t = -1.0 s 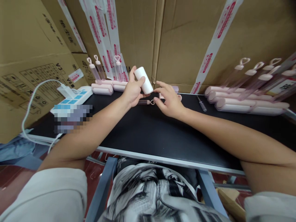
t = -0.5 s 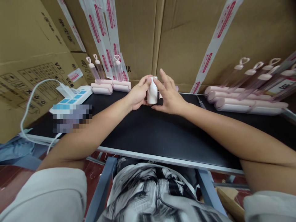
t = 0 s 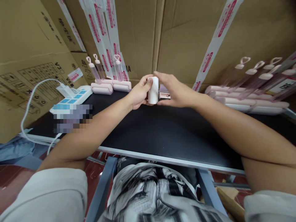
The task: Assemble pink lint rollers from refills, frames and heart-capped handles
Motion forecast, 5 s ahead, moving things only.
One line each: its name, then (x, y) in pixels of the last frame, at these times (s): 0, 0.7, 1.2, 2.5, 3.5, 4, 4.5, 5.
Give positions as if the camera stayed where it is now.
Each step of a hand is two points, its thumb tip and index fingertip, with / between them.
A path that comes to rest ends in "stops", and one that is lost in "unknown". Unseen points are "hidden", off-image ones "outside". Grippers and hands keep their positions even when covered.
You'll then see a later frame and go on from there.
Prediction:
white lint roller refill: (153, 91) (156, 95) (156, 92) (149, 90) (149, 83) (148, 85) stops
pink lint roller frame: (168, 96) (173, 101) (168, 89) (155, 94) (157, 83) (155, 85) (154, 84) (152, 84)
left hand: (152, 77)/(154, 77) (158, 88)/(159, 81) (161, 87)/(159, 77) (145, 79)/(147, 81) (150, 72)/(142, 69) (148, 76)/(142, 74) (144, 76)/(139, 75) (144, 76)/(141, 77)
right hand: (157, 103)/(152, 76) (171, 101)/(171, 100) (168, 87)/(166, 73) (149, 106)/(153, 99) (151, 104)/(162, 99) (151, 101)/(160, 100) (150, 102)/(156, 96) (153, 101)/(152, 97)

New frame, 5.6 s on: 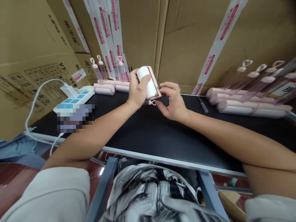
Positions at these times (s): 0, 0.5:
right hand: (157, 103)/(157, 91) (150, 111)/(149, 108)

